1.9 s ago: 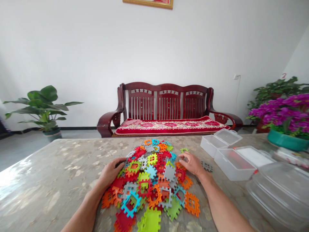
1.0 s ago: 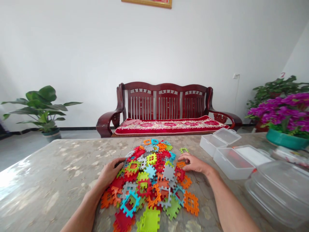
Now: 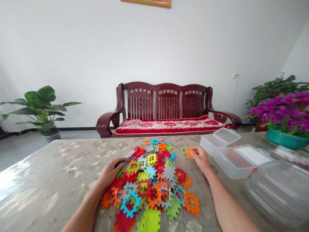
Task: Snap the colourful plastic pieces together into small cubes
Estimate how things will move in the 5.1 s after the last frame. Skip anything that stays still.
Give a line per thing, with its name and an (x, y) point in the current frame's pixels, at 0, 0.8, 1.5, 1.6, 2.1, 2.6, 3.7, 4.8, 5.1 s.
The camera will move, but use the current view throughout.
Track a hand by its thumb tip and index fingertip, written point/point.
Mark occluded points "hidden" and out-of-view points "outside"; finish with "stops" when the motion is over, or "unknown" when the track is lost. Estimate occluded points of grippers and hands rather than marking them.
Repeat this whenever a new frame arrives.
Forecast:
right hand: (191, 152)/(191, 150) (195, 154)/(192, 153) (197, 154)/(192, 152) (197, 155)/(192, 152) (198, 155)/(195, 152) (198, 154)/(194, 150) (193, 156)/(186, 150) (193, 156)/(185, 152) (190, 155)/(183, 151)

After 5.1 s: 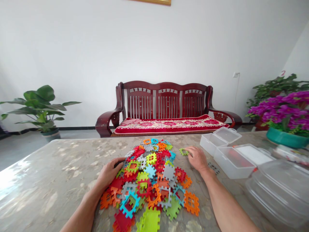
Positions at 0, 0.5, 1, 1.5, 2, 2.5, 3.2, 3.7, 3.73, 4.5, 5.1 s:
right hand: (190, 154)/(183, 150) (174, 160)/(171, 151) (175, 159)/(170, 150) (180, 156)/(172, 149) (178, 156)/(174, 153) (169, 160)/(164, 157) (171, 161)/(168, 160) (174, 157)/(171, 154) (174, 156)/(171, 154) (163, 167)/(164, 166) (166, 161)/(167, 164)

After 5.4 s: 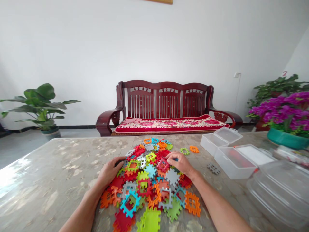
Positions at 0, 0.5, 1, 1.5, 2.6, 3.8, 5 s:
right hand: (168, 159)/(169, 163) (169, 159)/(168, 160) (174, 158)/(170, 157) (178, 158)/(172, 155) (173, 158)/(169, 155) (166, 147)/(163, 147) (186, 155)/(188, 154)

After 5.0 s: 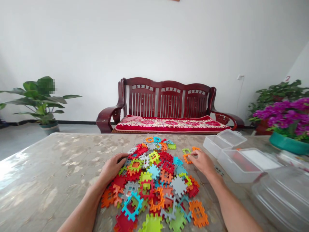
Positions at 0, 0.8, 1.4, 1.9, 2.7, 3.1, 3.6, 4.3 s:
orange square frame piece: (188, 159) (196, 149) (196, 148) (197, 149) stops
right hand: (190, 156)/(191, 155) (195, 152)/(199, 147) (195, 149)/(200, 145) (196, 149)/(200, 150) (197, 152)/(199, 151) (195, 152)/(200, 149) stops

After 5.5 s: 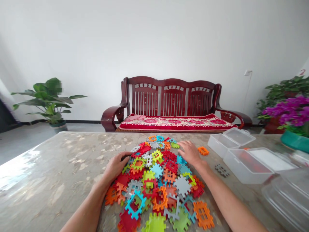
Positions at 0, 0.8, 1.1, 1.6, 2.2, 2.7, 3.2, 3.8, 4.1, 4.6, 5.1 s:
orange window grid piece: (167, 146) (169, 147) (186, 152) (184, 154) (181, 155) (181, 155) (187, 148) (203, 149) stops
right hand: (180, 150)/(177, 145) (173, 146)/(170, 147) (188, 148)/(183, 147) (183, 159)/(181, 149) (180, 160)/(179, 154) (178, 157)/(179, 155) (188, 152)/(185, 146) (205, 152)/(205, 143) (202, 151)/(205, 143) (202, 151)/(206, 143) (191, 150)/(189, 147)

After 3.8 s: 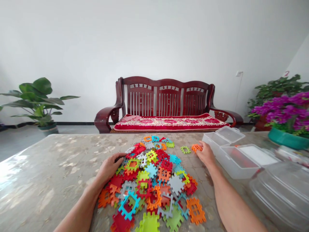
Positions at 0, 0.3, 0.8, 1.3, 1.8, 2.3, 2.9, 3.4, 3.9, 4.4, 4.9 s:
orange plastic frame piece: (163, 146) (163, 146) (163, 146) (163, 146) (163, 146) (167, 146) (172, 146) (177, 149) (178, 147) (176, 146) (175, 152)
right hand: (199, 150)/(199, 142) (196, 150)/(199, 142) (196, 150)/(200, 141) (186, 149)/(183, 146) (166, 151)/(164, 150) (166, 148)/(165, 149) (171, 149)/(171, 151) (179, 151)/(179, 154) (184, 148)/(182, 146) (179, 148)/(177, 146) (176, 152)/(174, 148)

